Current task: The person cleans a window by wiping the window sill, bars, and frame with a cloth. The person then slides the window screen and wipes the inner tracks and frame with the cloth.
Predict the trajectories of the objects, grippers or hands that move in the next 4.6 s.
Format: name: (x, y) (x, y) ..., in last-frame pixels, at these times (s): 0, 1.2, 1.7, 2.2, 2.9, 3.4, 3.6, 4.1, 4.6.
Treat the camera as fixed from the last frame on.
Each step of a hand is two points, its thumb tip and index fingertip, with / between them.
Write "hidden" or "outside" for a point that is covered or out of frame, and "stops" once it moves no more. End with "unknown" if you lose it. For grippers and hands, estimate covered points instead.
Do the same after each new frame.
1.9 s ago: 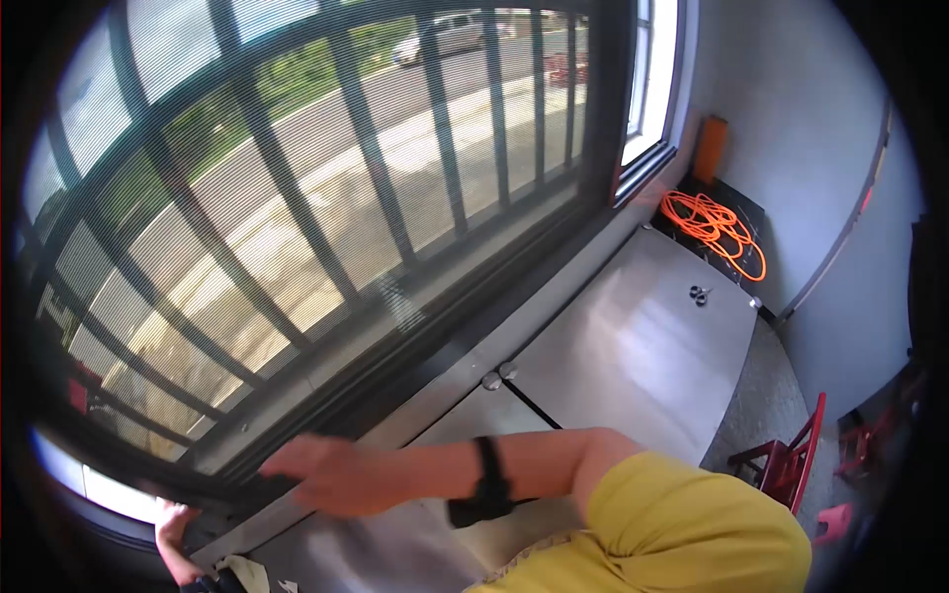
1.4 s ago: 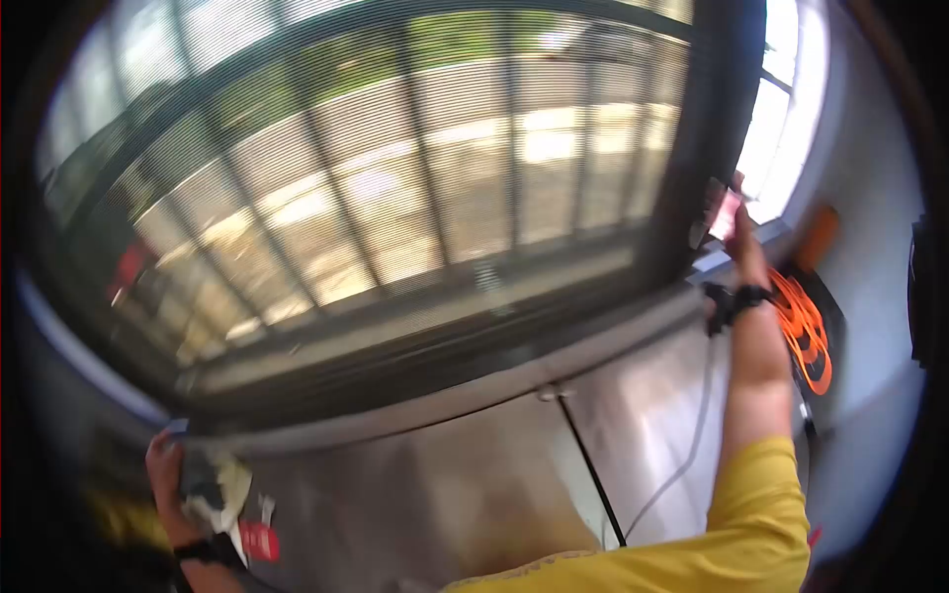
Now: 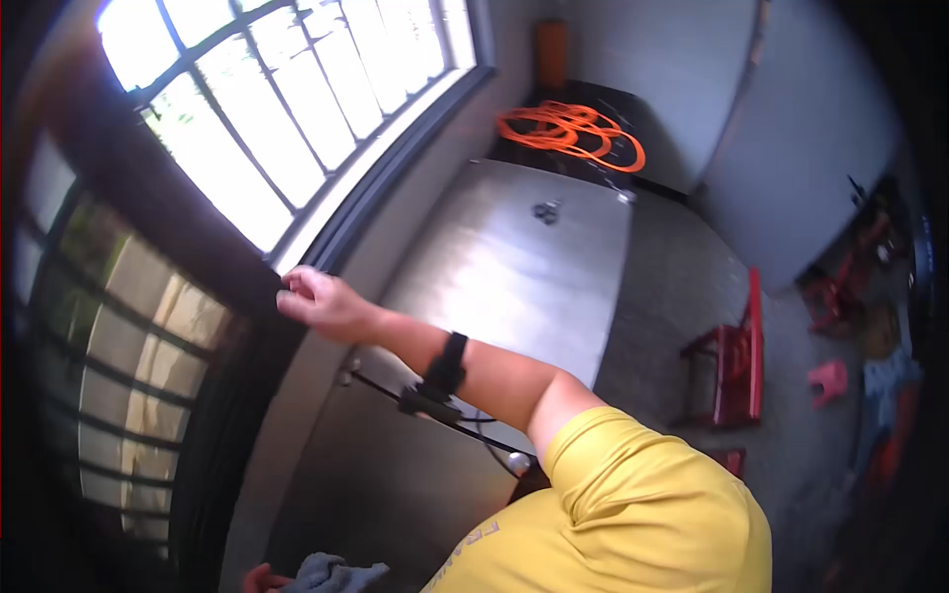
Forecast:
gray-blue cleaning cloth: (329, 575) (460, 573) (487, 460) (381, 284) (430, 231) (389, 179) (346, 178) (331, 222) (319, 224)
dark-framed sliding window screen: (119, 348) (153, 326) stops
left hand: (279, 592)/(271, 569) (417, 575)/(415, 555) (474, 487)/(450, 448) (260, 191)/(265, 218) (381, 267)/(379, 263) (385, 307)/(383, 308) (405, 352)/(399, 353) stops
right hand: (286, 302)/(292, 280) (552, 499)/(540, 503) (714, 285)/(711, 280) (593, 53)/(579, 49) (452, 211)/(454, 226) (398, 146)/(368, 167) (332, 163)/(320, 169) (305, 276)/(304, 271) (312, 271)/(300, 279)

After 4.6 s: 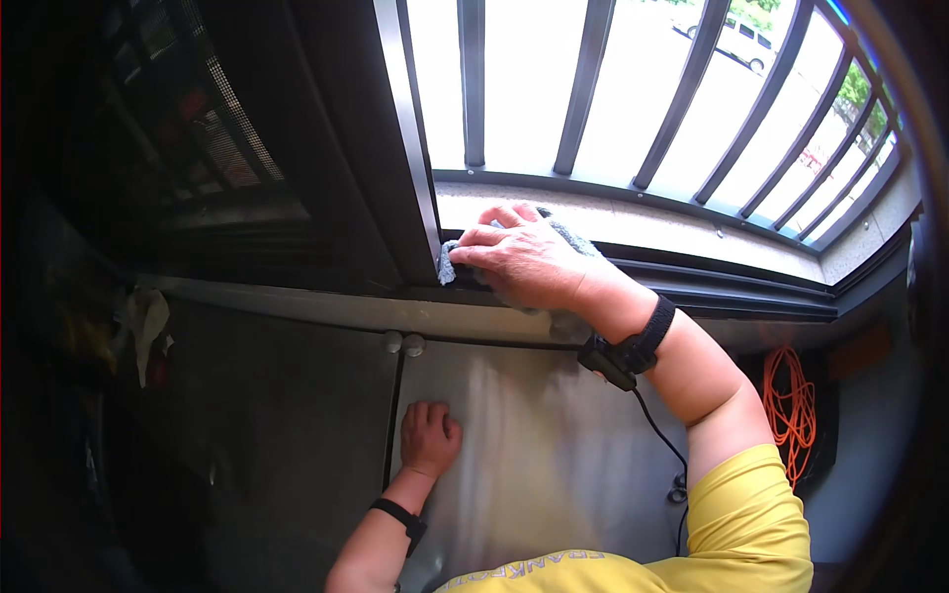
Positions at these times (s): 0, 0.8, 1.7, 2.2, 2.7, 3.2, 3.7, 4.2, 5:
gray-blue cleaning cloth: (560, 240) (574, 248) (570, 246) (572, 247) (593, 249) (636, 246) (599, 272) (495, 282) (537, 241)
right hand: (481, 270)/(459, 259) (472, 273)/(458, 259) (464, 312)/(453, 254) (469, 321)/(459, 256) (480, 324)/(473, 254) (559, 328)/(550, 263) (594, 227)/(572, 214) (440, 227)/(438, 223) (534, 177)/(516, 164)

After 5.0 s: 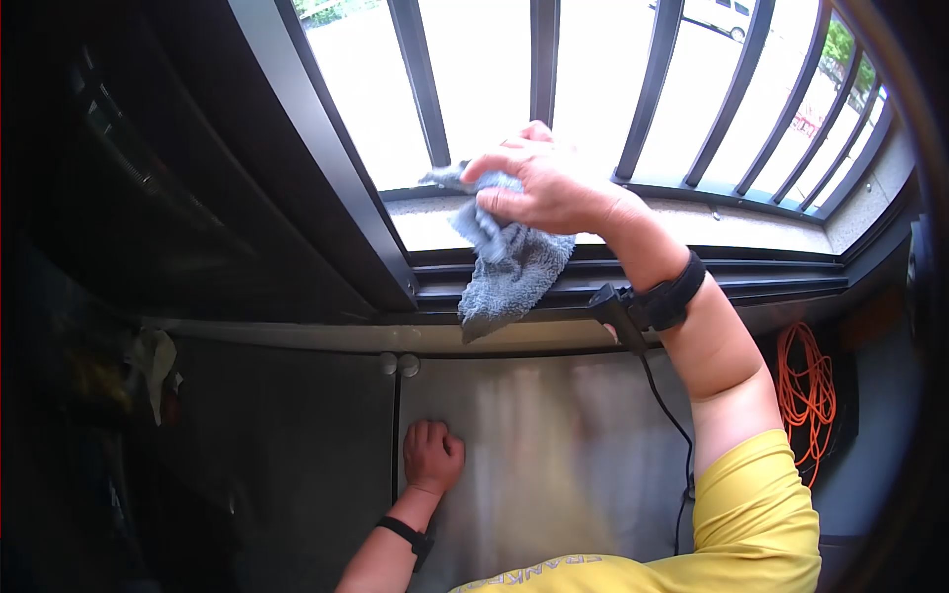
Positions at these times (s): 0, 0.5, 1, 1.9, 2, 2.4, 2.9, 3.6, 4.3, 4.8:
gray-blue cleaning cloth: (507, 255) (496, 206) (534, 197) (517, 204) (515, 205) (515, 198) (517, 197) (526, 200) (523, 200) (511, 206)
right hand: (495, 187)/(475, 175) (502, 281)/(498, 269) (454, 239)/(449, 226) (425, 258)/(433, 247) (431, 259)/(430, 250) (445, 310)/(432, 263) (435, 307)/(424, 263) (431, 323)/(439, 265) (438, 326)/(436, 260) (579, 258)/(560, 251)

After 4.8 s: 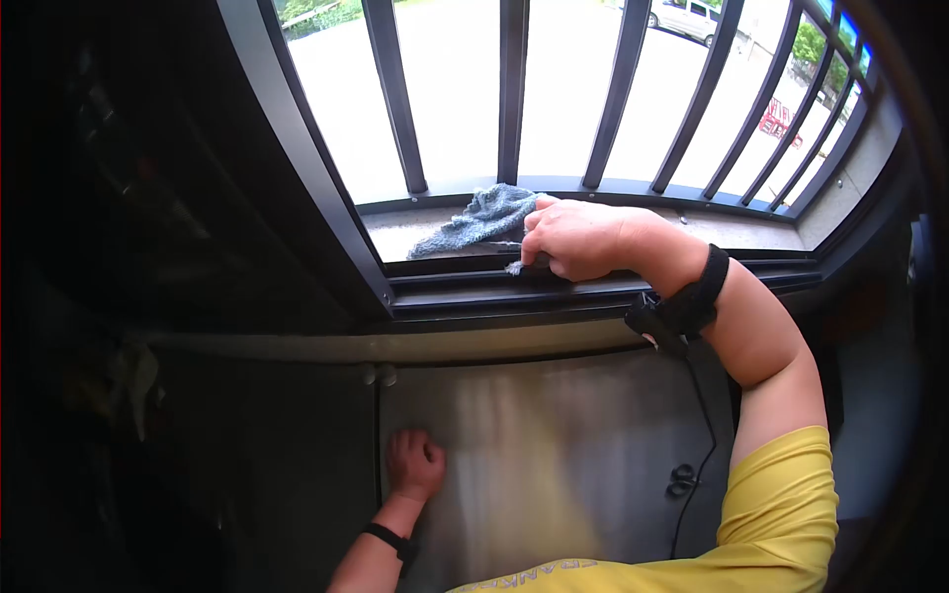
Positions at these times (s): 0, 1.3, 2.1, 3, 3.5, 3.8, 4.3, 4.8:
gray-blue cleaning cloth: (486, 219) (577, 234) (534, 234) (525, 230) (518, 231) (516, 232) (518, 228) (599, 230)
left hand: (428, 445)/(425, 443) (558, 320)/(565, 296) (497, 308)/(496, 284) (485, 484)/(488, 475) stops
right hand: (551, 266)/(533, 260) (579, 186)/(562, 180) (562, 272)/(537, 275) (548, 264)/(539, 265) (544, 268)/(538, 269) (553, 285)/(539, 268) (559, 267)/(522, 269) (648, 261)/(613, 262)

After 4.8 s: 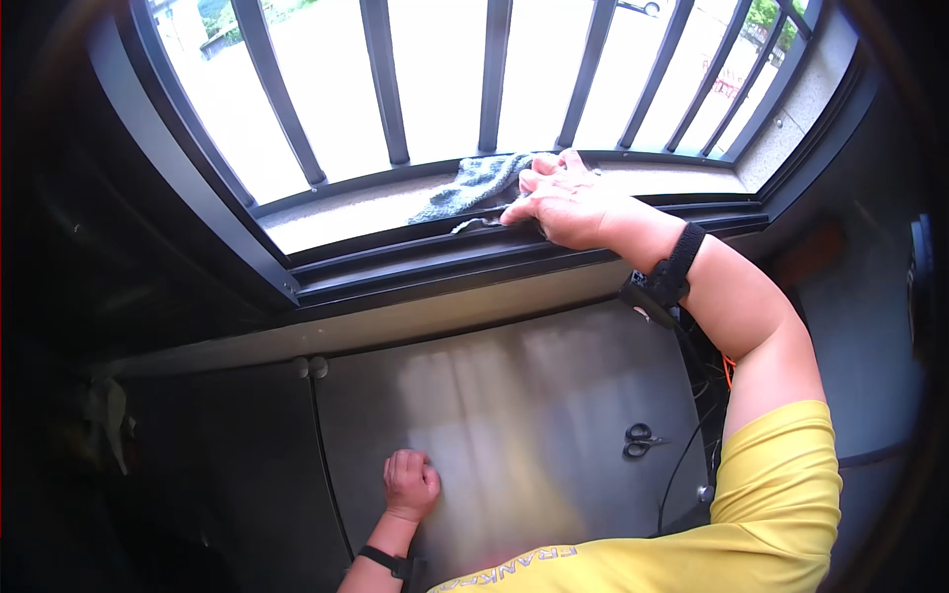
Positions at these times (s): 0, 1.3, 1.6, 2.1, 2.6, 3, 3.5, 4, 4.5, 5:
gray-blue cleaning cloth: (479, 187) (694, 176) (694, 183) (668, 177) (542, 158) (416, 223) (481, 208) (665, 189) (421, 222) (398, 232)
left hand: (423, 467)/(424, 461) (534, 478)/(531, 473) stops
right hand: (545, 213)/(509, 220) (717, 203)/(701, 202) (699, 181)/(685, 160) (670, 146)/(671, 159) (532, 105)/(521, 93) (316, 306)/(320, 274) (453, 300)/(455, 252) (652, 214)/(652, 211) (393, 181)/(398, 190) (316, 292)/(309, 290)

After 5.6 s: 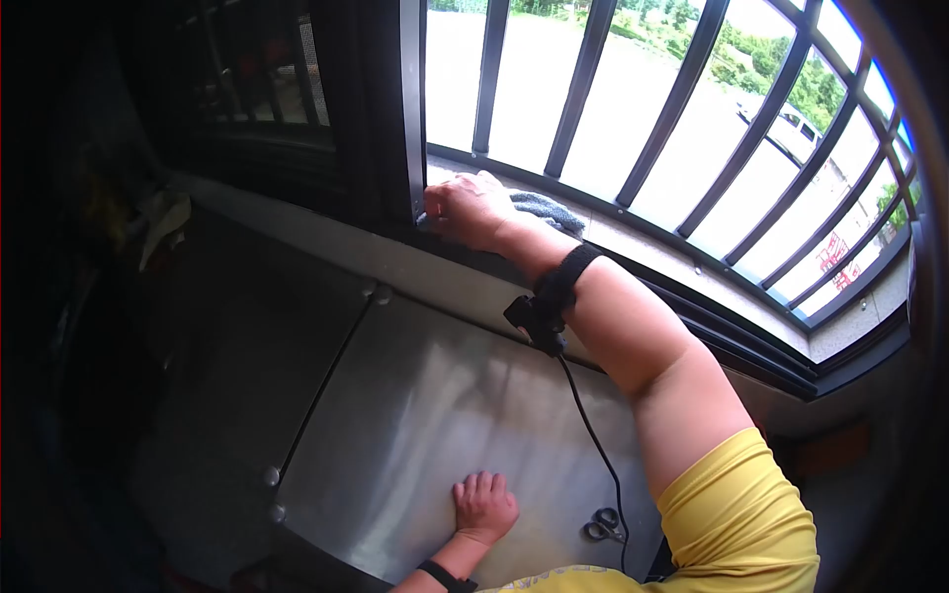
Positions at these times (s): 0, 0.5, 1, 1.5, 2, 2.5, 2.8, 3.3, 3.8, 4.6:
gray-blue cleaning cloth: (534, 212) (513, 195) (640, 248) (758, 310) (801, 340) (825, 341) (846, 321) (830, 306) (809, 302) (784, 314)
left hand: (502, 492)/(499, 489) (501, 492)/(499, 489) (498, 494)/(498, 492) (494, 509)/(497, 504) outside unknown
right hand: (444, 225)/(434, 214) (472, 264)/(436, 239) (649, 304)/(608, 301) (754, 357)/(725, 350) (786, 378)/(777, 376) (837, 327)/(835, 305) (867, 299)/(865, 277) (850, 292)/(830, 277) (838, 306)/(841, 296) (820, 327)/(816, 317)

